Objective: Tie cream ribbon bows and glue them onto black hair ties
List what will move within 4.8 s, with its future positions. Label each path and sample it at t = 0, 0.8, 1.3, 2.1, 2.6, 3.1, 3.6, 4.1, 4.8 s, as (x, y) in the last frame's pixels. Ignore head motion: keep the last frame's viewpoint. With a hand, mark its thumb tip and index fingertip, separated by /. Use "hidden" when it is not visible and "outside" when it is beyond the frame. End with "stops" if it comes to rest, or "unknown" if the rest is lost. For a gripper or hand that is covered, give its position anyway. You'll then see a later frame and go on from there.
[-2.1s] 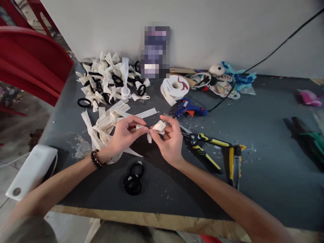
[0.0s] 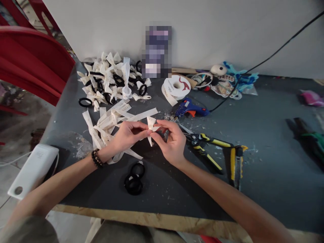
left hand: (152, 132)/(152, 134) (150, 127)/(149, 128) (153, 134)/(150, 134) (145, 126)/(141, 127) (146, 125)/(141, 127) (149, 126)/(143, 128) stops
right hand: (152, 134)/(157, 123) (153, 130)/(153, 128) (155, 130)/(158, 130) (150, 129)/(157, 130) (158, 71)/(164, 56) (152, 74)/(153, 60) (151, 76)/(152, 57) (154, 80)/(155, 62) (153, 85)/(154, 75)

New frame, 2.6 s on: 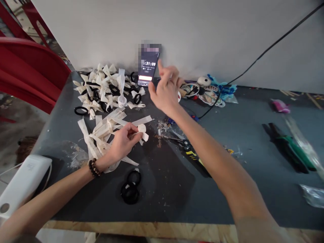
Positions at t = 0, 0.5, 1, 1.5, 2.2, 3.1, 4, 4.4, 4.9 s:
left hand: (141, 133)/(137, 134) (145, 133)/(139, 135) (144, 133)/(139, 135) (144, 133)/(139, 135) (144, 133)/(138, 135) (142, 131)/(140, 132) (143, 130)/(140, 130) stops
right hand: (152, 83)/(156, 70) (146, 85)/(147, 72) (145, 87)/(146, 69) (148, 89)/(149, 74) (147, 94)/(148, 85) (150, 103)/(147, 94) (153, 84)/(152, 70) (146, 127)/(154, 119) (143, 137)/(147, 129)

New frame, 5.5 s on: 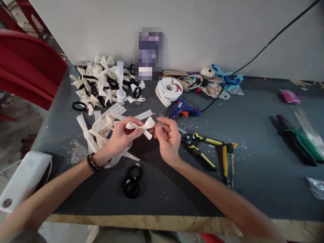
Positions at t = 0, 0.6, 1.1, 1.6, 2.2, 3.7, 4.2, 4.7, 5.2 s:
cream ribbon bow: (142, 127) (148, 129) (148, 132) (147, 130) (146, 129) (147, 132) stops
left hand: (144, 130)/(142, 128) (145, 129)/(144, 129) (147, 134)/(145, 134) (142, 130)/(144, 131) (144, 130)/(144, 126) (146, 134)/(146, 134) (147, 135)/(144, 134) (145, 135)/(143, 134) (145, 134)/(144, 127)
right hand: (156, 127)/(156, 122) (148, 131)/(154, 125) (147, 133)/(154, 126) (147, 133)/(154, 126) (148, 132)/(155, 126) (148, 133)/(156, 128) (149, 132)/(155, 126) (149, 131)/(155, 126) (146, 134)/(147, 133)

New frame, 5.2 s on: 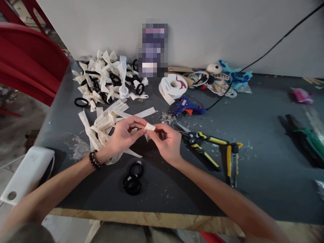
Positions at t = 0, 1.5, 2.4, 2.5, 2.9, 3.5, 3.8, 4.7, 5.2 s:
cream ribbon bow: (149, 129) (151, 127) (149, 128) (149, 128) (146, 127) (148, 129) (148, 125) (154, 146) (154, 141)
left hand: (148, 131)/(147, 124) (145, 126)/(147, 123) (138, 117)/(138, 113) (137, 116)/(138, 112) (147, 128)/(143, 116) (151, 135)/(147, 115) (146, 122)/(146, 114) (152, 146)/(152, 138) (153, 144)/(150, 142)
right hand: (148, 131)/(150, 130) (150, 130)/(156, 121) (151, 129)/(159, 119) (150, 129)/(159, 119) (153, 128)/(157, 119) (157, 125)/(160, 124) (164, 124)/(163, 120) (183, 111)/(190, 104) (187, 111)/(194, 109)

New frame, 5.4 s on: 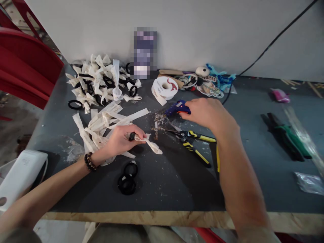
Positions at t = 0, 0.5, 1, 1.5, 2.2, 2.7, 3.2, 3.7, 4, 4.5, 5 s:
blue hot glue gun: (180, 107) (186, 97) (190, 93) (180, 107) (214, 90) (175, 104) (169, 108) (168, 111) stops
left hand: (147, 142)/(143, 141) (143, 137)/(144, 136) (143, 136)/(144, 135) (144, 136)/(144, 136) (142, 136)/(143, 137) (134, 135)/(143, 141) (133, 135)/(143, 139) (133, 137)/(143, 141) (134, 137)/(144, 141) stops
right hand: (181, 113)/(188, 111) (187, 106)/(193, 100) (189, 100)/(196, 93) (180, 112)/(190, 105) (211, 101)/(227, 88) (172, 114)/(183, 110) (173, 115)/(179, 117) (171, 117)/(177, 119) (170, 117)/(175, 119) stops

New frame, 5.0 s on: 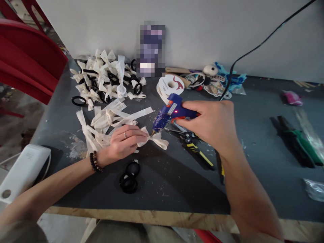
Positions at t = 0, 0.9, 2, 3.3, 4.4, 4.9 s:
cream ribbon bow: (151, 138) (151, 137) (151, 137) (144, 127) (145, 128) (152, 141)
blue hot glue gun: (173, 111) (191, 104) (188, 102) (183, 109) stops
black hair tie: (129, 184) (129, 184) (129, 184) (129, 184) (194, 106) (159, 121)
left hand: (139, 136)/(148, 141) (138, 137)/(148, 143) (138, 137)/(148, 143) (139, 128)/(141, 130) (141, 130)/(143, 134) (141, 140)/(149, 145)
right hand: (177, 116)/(180, 119) (187, 111)/(196, 108) (187, 109)/(196, 110) (136, 165)/(138, 158) (203, 93)/(199, 96) (160, 125)/(155, 120)

